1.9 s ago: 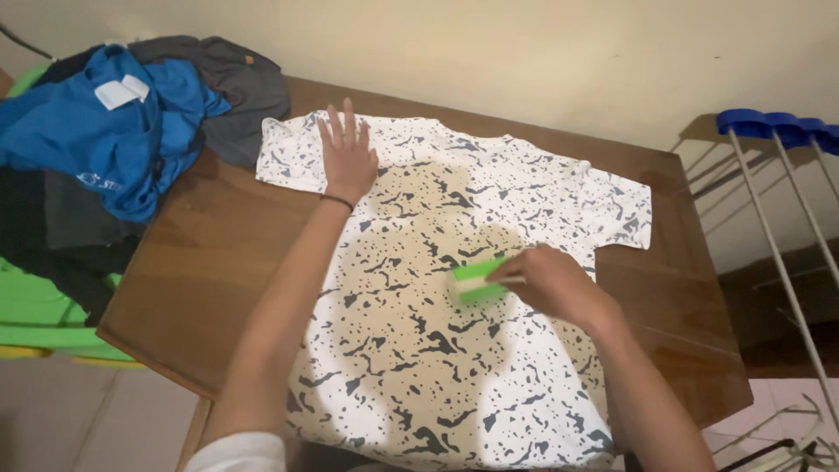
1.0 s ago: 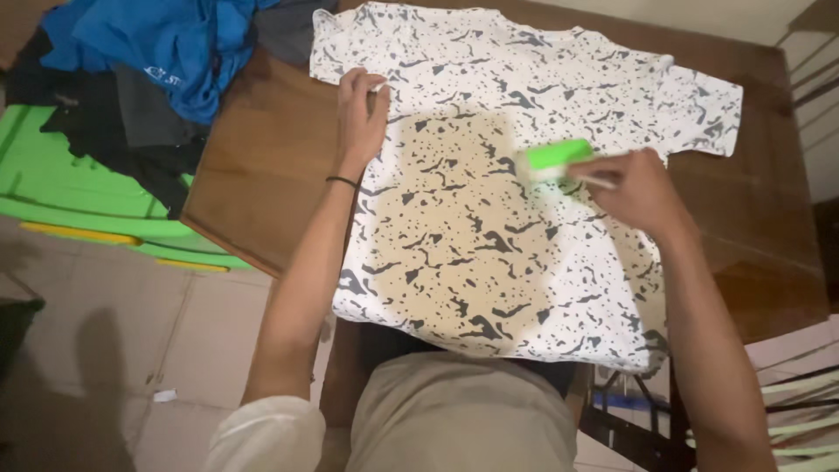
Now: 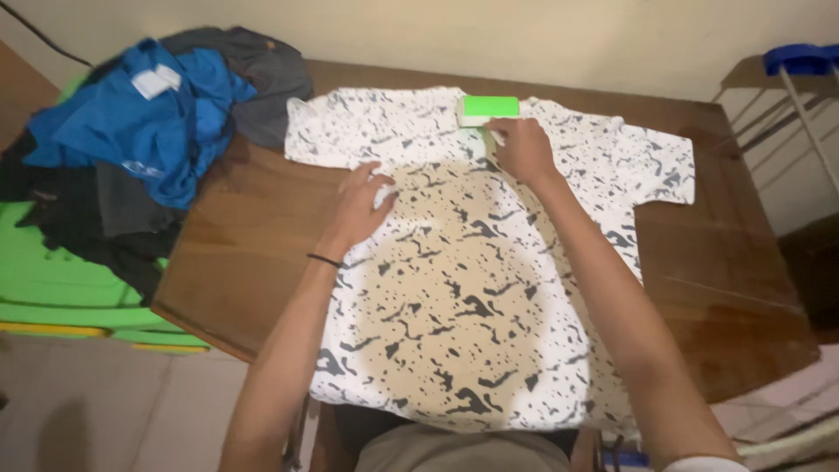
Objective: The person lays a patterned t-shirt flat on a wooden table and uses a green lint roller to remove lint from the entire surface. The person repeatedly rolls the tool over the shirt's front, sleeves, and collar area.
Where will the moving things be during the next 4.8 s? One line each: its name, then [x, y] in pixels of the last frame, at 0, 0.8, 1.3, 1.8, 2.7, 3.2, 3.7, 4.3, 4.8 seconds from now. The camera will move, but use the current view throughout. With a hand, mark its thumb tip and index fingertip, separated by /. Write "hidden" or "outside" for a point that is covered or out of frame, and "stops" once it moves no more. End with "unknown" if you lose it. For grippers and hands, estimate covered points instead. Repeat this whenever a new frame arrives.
green lint roller: [490, 110] [531, 203] [506, 110] [530, 243] [543, 101] [554, 229] [560, 166] [567, 142] [583, 291]
left hand: [392, 198]/[391, 184] [444, 227]/[446, 194] [449, 234]/[451, 206] [493, 164]/[495, 150] [503, 164]/[491, 137] [500, 164]/[498, 143] [501, 165]/[497, 143] [503, 168]/[496, 156] [536, 209]/[541, 191]
right hand: [503, 143]/[484, 125] [550, 232]/[533, 218] [514, 141]/[501, 124] [569, 252]/[537, 241] [561, 130]/[533, 119] [598, 246]/[567, 235] [576, 171]/[573, 171] [593, 162]/[572, 149] [634, 308]/[592, 289]

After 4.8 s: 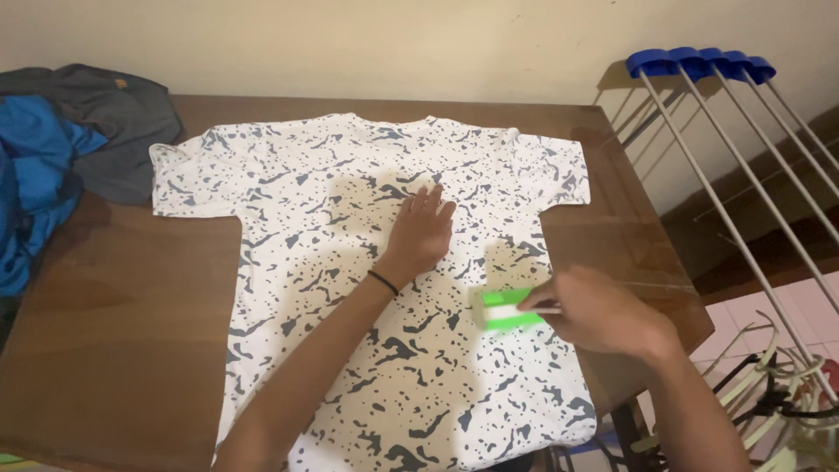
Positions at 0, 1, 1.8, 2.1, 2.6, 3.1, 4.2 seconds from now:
green lint roller: [509, 308] [494, 165] [522, 246] [510, 180] [548, 320] [542, 268] [554, 341]
right hand: [560, 317]/[517, 303] [507, 184]/[500, 179] [547, 272]/[539, 256] [536, 222]/[512, 196] [560, 378]/[552, 344] [559, 304]/[557, 296] [564, 390]/[558, 370]

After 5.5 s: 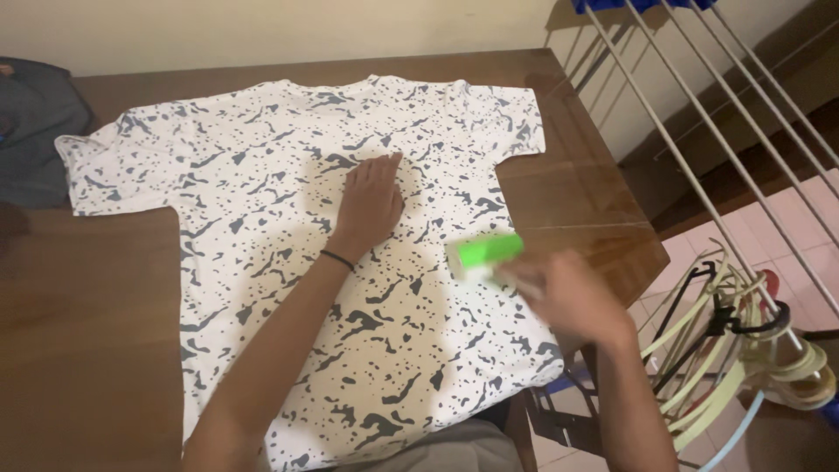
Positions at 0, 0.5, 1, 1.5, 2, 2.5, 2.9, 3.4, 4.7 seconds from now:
green lint roller: [486, 254] [422, 87] [433, 177] [483, 378] [482, 165] [515, 320] [504, 267] [486, 212] [506, 303]
left hand: [395, 190]/[396, 156] [398, 190]/[395, 152] [391, 180]/[391, 159] [408, 193]/[403, 179] [408, 190]/[403, 171] stops
right hand: [532, 293]/[499, 278] [453, 90]/[436, 86] [451, 182]/[444, 180] [517, 443]/[492, 410] [504, 197]/[481, 178] [563, 371]/[535, 352] [533, 301]/[499, 290] [509, 251]/[485, 236] [545, 330]/[516, 317]

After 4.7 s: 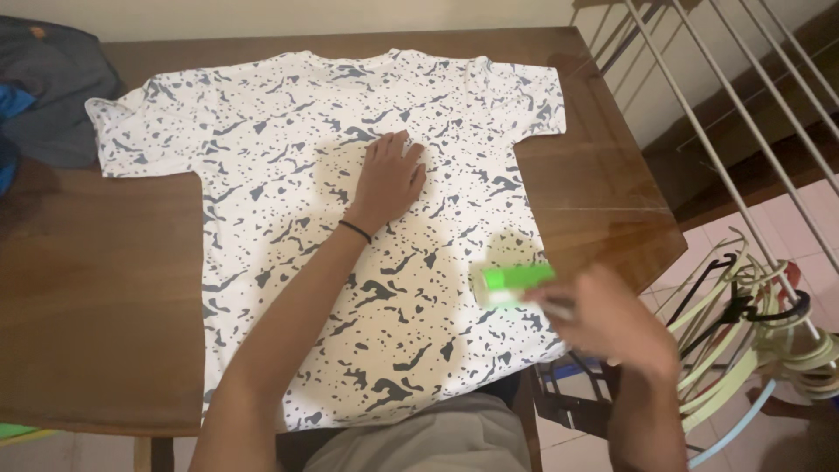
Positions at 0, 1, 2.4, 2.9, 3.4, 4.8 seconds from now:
green lint roller: [514, 283] [474, 163] [462, 135] [449, 337] [436, 205] [417, 178]
left hand: [422, 168]/[420, 148] [422, 167]/[420, 148] [412, 150]/[407, 137] [409, 146]/[408, 136] [387, 157]/[382, 138] [262, 202]/[260, 188]
right hand: [552, 311]/[524, 298] [508, 188]/[479, 170] [463, 172]/[450, 159] [489, 416]/[460, 378] [476, 237]/[449, 234] [392, 233]/[395, 209]

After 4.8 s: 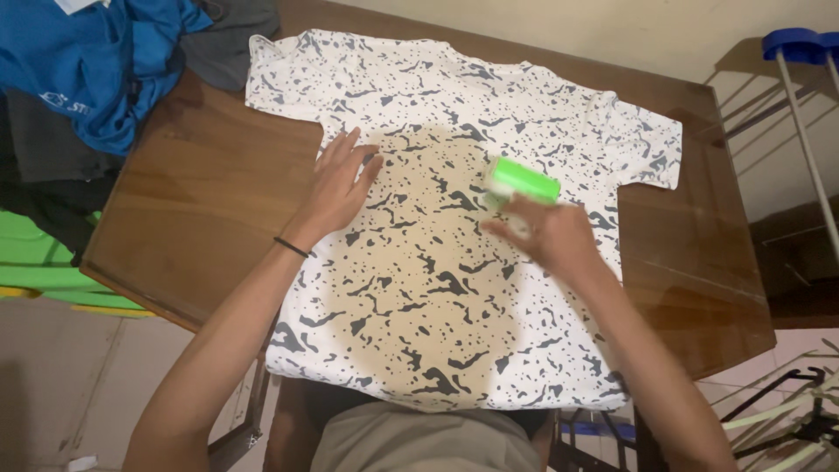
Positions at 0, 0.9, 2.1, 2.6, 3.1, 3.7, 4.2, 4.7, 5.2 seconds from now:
green lint roller: [524, 184] [445, 378] [435, 331] [452, 254] [482, 124] [403, 366] [436, 143] [421, 185] [381, 323]
left hand: [378, 163]/[376, 151] [380, 168]/[375, 154] [383, 172]/[376, 153] [381, 176]/[373, 146] [382, 169]/[368, 134] [383, 169]/[368, 137] [381, 165]/[366, 135] [368, 151]/[355, 125] [354, 139]/[345, 119]
right hand: [485, 227]/[491, 206] [421, 451]/[426, 428] [400, 425]/[407, 373] [420, 332]/[440, 306] [450, 183]/[457, 167] [401, 439]/[379, 417] [411, 211]/[417, 195] [398, 237]/[390, 218] [376, 418]/[371, 386]

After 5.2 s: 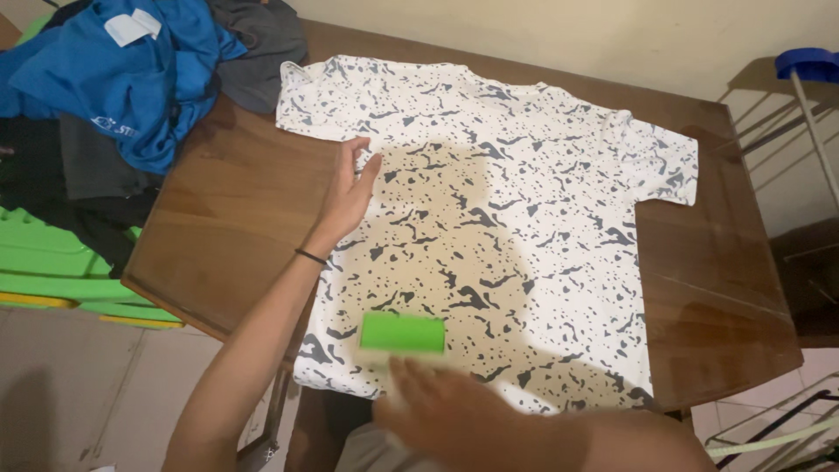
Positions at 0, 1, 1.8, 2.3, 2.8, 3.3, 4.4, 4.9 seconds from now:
green lint roller: [402, 336] [391, 250] [370, 149] [353, 231] [356, 204] [373, 180] [356, 214] [403, 59]
left hand: [376, 160]/[367, 141] [353, 140]/[357, 133] [324, 126]/[331, 110] [329, 127]/[327, 105] [324, 125]/[326, 106] [326, 126]/[328, 107] [321, 123]/[330, 113] [332, 128]/[327, 111]
right hand: [398, 430]/[394, 398] [376, 334]/[362, 307] [358, 194]/[356, 196] [360, 296]/[356, 287] [362, 240]/[347, 238] [376, 238]/[363, 227] [378, 248]/[354, 238] [401, 104]/[379, 91]

